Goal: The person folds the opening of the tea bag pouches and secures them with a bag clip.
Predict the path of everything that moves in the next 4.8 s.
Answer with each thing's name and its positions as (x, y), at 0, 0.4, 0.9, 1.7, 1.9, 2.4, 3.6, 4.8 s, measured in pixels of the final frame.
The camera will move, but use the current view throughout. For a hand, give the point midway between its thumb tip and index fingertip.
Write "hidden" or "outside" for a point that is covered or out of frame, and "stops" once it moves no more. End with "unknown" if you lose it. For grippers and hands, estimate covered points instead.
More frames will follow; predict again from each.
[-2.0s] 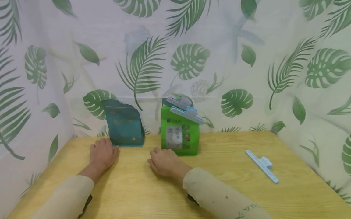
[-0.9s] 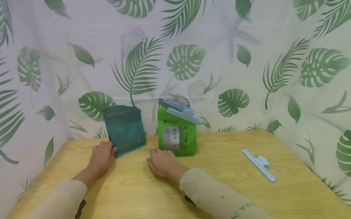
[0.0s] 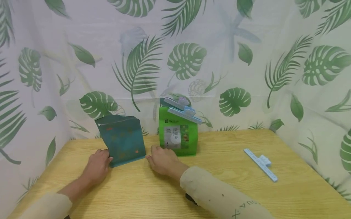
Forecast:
teal tea pouch: (122, 140) (124, 144) (125, 143) (130, 146) (133, 146) (136, 149) (148, 150) (161, 152)
left hand: (121, 155) (123, 158) (123, 157) (127, 160) (128, 160) (132, 160) (141, 162) (153, 165)
right hand: (158, 151) (152, 149) (155, 153) (159, 156) (161, 157) (165, 161) (176, 164) (188, 163)

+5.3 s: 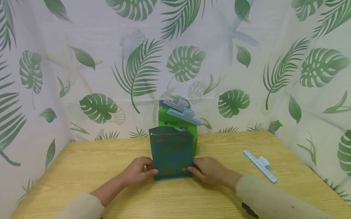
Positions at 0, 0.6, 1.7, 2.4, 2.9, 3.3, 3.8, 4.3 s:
teal tea pouch: (172, 153) (182, 152) (182, 150) (182, 150) (182, 151) stops
left hand: (162, 167) (170, 163) (172, 162) (168, 145) (173, 126) (186, 124) (190, 125) (188, 126)
right hand: (197, 165) (204, 166) (201, 162) (208, 151) (206, 135) (202, 132) (203, 130) (201, 133)

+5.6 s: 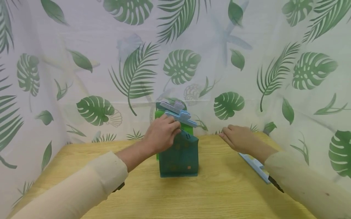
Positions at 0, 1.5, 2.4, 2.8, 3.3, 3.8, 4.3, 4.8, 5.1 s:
light blue bag clip: (256, 167) (255, 166) (236, 154) (220, 148) (215, 145) (216, 145) (209, 144) (203, 143) (198, 141)
right hand: (225, 135) (257, 156) (234, 145) (220, 137) (218, 138) (220, 137) (214, 138) (209, 137) (205, 137)

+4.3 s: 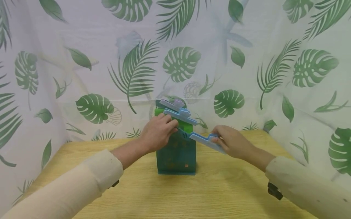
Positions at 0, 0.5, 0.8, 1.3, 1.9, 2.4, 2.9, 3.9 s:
light blue bag clip: (209, 142) (203, 141) (198, 139) (190, 137) (185, 135) (183, 132) stops
left hand: (182, 128) (180, 128) (181, 128) (182, 129) (182, 128) (181, 125) (171, 125) (163, 152)
right hand: (214, 136) (209, 135) (205, 135) (198, 131) (194, 129) (190, 125) (196, 132) (202, 160)

